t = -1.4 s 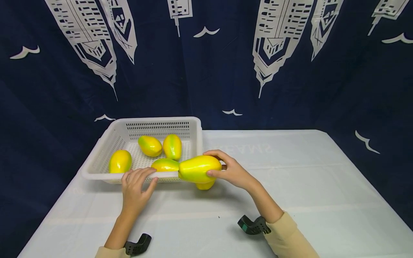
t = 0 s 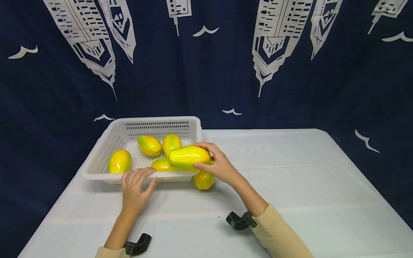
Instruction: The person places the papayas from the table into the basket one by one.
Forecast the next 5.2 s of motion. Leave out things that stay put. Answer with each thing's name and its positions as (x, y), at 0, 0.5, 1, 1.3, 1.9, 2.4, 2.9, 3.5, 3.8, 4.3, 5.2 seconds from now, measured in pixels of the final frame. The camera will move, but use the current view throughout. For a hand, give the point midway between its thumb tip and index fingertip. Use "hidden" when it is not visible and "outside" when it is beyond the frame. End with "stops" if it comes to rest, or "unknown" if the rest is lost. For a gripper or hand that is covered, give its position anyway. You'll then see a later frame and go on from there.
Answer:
yellow-green papaya: (189, 158) (183, 157) (178, 158) (176, 158) (179, 157) (183, 157) stops
right hand: (199, 154) (191, 155) (186, 157) (186, 159) (189, 164) (194, 163) (201, 162) (209, 163) (211, 163) (211, 163) (207, 166)

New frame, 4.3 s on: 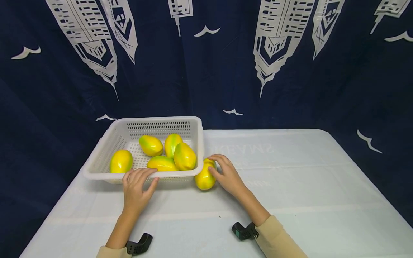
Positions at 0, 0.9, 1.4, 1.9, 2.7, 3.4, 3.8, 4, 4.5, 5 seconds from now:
yellow-green papaya: (205, 176) (205, 176) (207, 177) (209, 177) (210, 178) (211, 178) (214, 180) (215, 180) (219, 179) (221, 179)
right hand: (212, 163) (209, 166) (211, 167) (215, 169) (217, 175) (220, 177) (221, 177) (223, 177) (226, 176) (229, 176)

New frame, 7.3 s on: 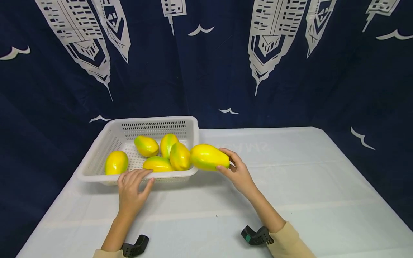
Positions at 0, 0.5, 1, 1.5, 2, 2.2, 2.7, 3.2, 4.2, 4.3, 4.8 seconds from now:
yellow-green papaya: (209, 158) (202, 159) (191, 158) (179, 157) (174, 158) (175, 159) stops
right hand: (222, 158) (216, 161) (205, 162) (192, 160) (186, 160) (186, 161) (191, 163) (199, 163) (247, 159) (253, 158) (266, 154)

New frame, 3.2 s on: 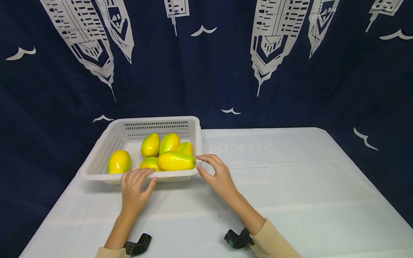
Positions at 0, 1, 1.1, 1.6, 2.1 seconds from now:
right hand: (202, 163) (249, 159) (255, 158) (268, 154) unknown

